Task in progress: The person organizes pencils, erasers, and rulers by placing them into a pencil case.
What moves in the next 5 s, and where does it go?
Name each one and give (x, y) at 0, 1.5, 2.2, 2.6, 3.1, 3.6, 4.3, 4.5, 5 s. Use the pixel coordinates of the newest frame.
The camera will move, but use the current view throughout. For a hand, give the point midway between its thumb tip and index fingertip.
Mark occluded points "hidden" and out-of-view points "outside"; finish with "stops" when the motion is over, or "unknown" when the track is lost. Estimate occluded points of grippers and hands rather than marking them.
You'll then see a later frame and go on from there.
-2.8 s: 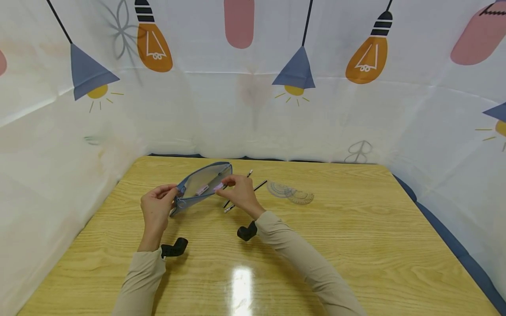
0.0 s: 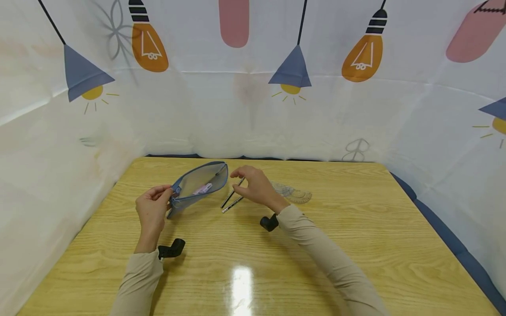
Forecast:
right hand: (231, 182) (240, 190) (243, 195) (243, 196) (243, 198) (241, 202) stops

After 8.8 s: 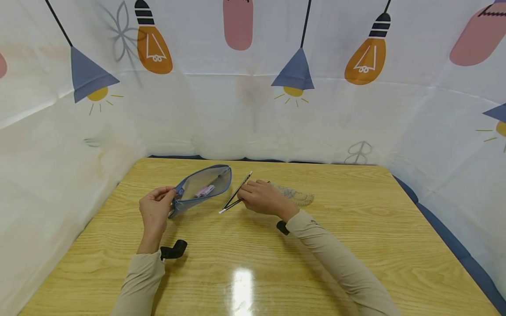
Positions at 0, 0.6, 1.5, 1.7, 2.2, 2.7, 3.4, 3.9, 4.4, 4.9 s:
pair of black pencils: (237, 202) (237, 202) (237, 195) (236, 195) (231, 192) (228, 188) (224, 189) (221, 190) (216, 192) (212, 193)
right hand: (240, 202) (240, 201) (239, 196) (238, 195) (232, 193) (228, 190) (224, 191) (222, 192) (218, 194) (214, 194)

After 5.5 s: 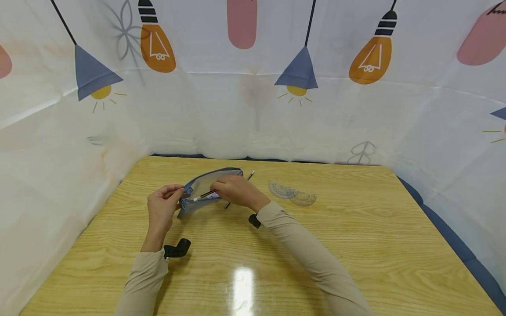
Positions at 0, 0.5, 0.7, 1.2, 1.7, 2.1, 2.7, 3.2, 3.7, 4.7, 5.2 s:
pair of black pencils: (210, 193) (207, 192) (207, 191) (205, 192) (206, 196) (208, 195) (213, 189) (216, 184) stops
right hand: (211, 194) (209, 192) (210, 191) (209, 190) (209, 193) (209, 192) (212, 186) (217, 181) (227, 177) (240, 183) (241, 188)

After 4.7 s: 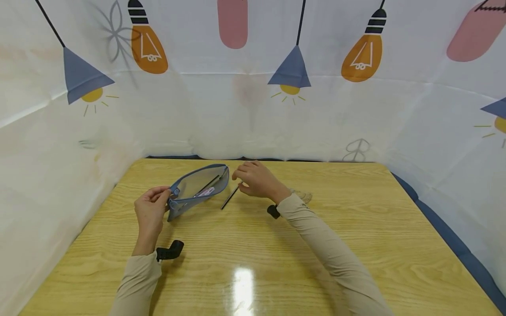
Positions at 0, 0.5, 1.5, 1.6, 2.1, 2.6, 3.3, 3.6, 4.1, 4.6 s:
right hand: (235, 183) (236, 188) (234, 191) (234, 192) (231, 193) (231, 195) (234, 196) (236, 197) stops

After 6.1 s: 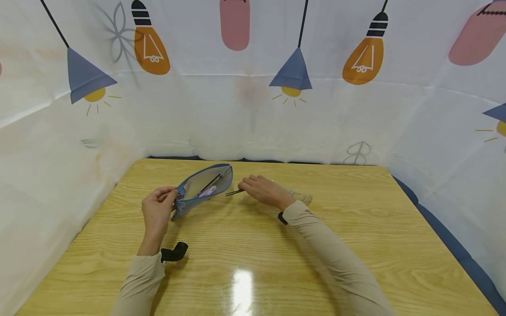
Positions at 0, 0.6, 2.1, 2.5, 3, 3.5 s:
blue mesh pencil case: (203, 187) (205, 187) (218, 189) (223, 189) (226, 188) (228, 186)
purple eraser: (210, 190) (212, 190) (223, 192) (227, 192) (231, 192) (233, 190)
pair of black pencils: (212, 183) (213, 182) (224, 185) (226, 187) (230, 186) (232, 184)
pair of black pencils: (240, 191) (240, 188) (249, 189) stops
left hand: (174, 190) (176, 190) (188, 190) (194, 190) (199, 189) (202, 187)
right hand: (244, 191) (245, 190) (253, 189) stops

